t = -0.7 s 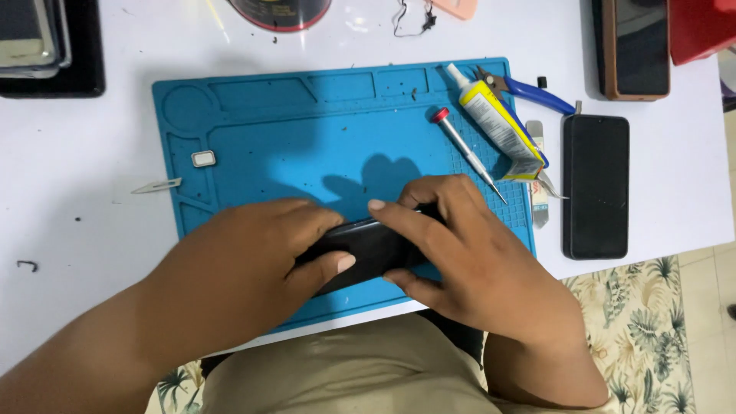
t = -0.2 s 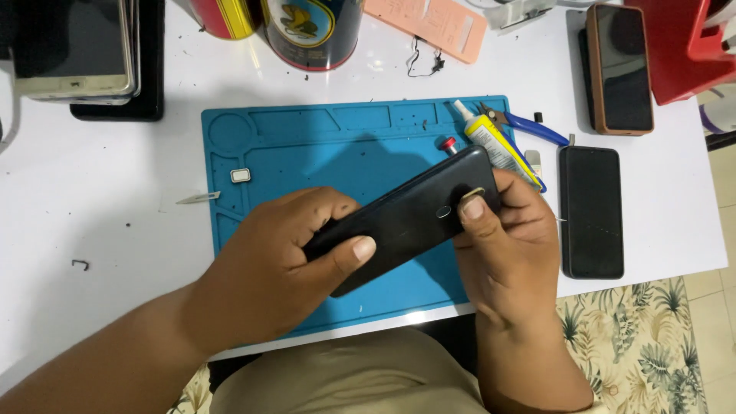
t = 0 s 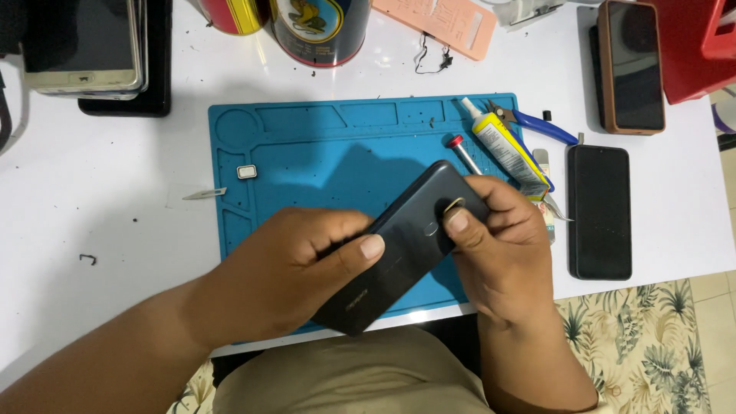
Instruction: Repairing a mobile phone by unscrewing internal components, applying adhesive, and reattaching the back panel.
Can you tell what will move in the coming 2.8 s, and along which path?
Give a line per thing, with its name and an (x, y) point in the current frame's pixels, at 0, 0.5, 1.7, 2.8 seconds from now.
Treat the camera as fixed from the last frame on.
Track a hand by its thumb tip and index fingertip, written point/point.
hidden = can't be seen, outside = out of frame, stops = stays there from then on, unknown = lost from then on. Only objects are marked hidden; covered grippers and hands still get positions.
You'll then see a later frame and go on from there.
dark blue Oppo smartphone: (400, 248) (403, 260) (397, 199) (320, 208)
left hand: (381, 239)/(353, 276) (383, 232)/(333, 264) (370, 214)/(350, 248) (317, 196)/(350, 159)
right hand: (456, 212)/(448, 189) (443, 227)/(421, 205) (423, 238)/(422, 241) (359, 251)/(383, 178)

